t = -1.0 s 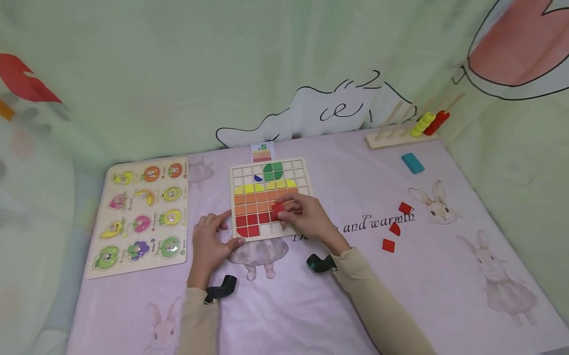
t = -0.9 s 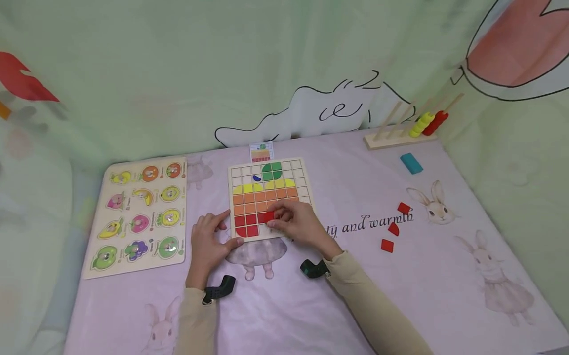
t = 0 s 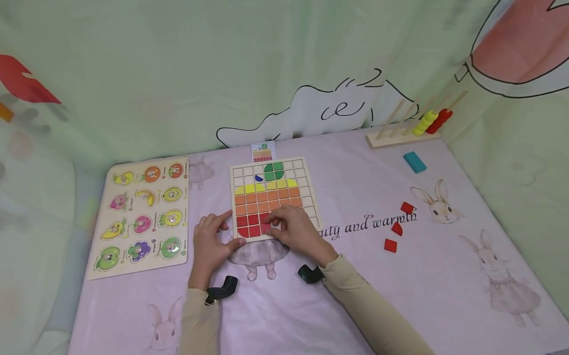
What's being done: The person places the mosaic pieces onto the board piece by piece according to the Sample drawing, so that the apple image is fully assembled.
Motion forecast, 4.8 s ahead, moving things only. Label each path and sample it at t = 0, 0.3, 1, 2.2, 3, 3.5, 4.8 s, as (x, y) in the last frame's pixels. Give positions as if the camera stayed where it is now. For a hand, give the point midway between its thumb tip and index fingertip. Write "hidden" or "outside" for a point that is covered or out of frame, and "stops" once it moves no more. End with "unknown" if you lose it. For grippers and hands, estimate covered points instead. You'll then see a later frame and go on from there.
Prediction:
red square mosaic tile: (407, 207) (407, 207) (407, 207) (405, 207) (340, 195) (281, 221) (278, 229)
right hand: (280, 227) (280, 228) (280, 228) (422, 209) (353, 195) (295, 223) (323, 213)

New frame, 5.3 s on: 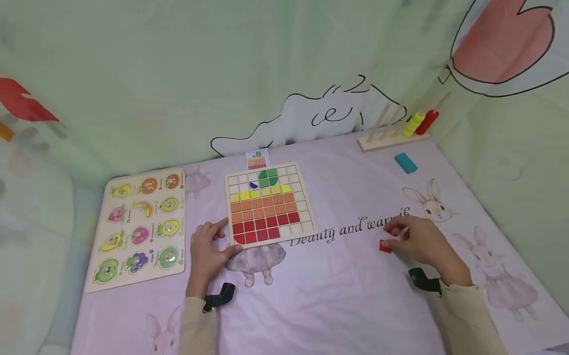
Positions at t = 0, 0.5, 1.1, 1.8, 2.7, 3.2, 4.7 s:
red square mosaic tile: (386, 247) (383, 243) (352, 225) (288, 226) (284, 230) stops
red quarter-circle mosaic tile: (391, 229) (391, 229) (391, 229) (391, 229) (391, 229) hidden (309, 221)
right hand: (395, 238) (390, 247) (361, 228) (301, 227) (301, 228) (390, 217) (320, 223)

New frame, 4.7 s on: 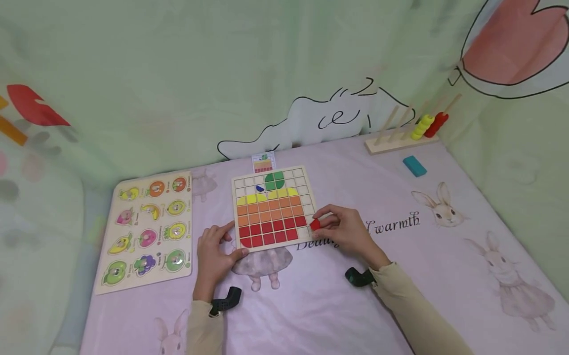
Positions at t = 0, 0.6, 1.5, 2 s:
red quarter-circle mosaic tile: (316, 225) (302, 231) stops
right hand: (327, 227) (315, 233) stops

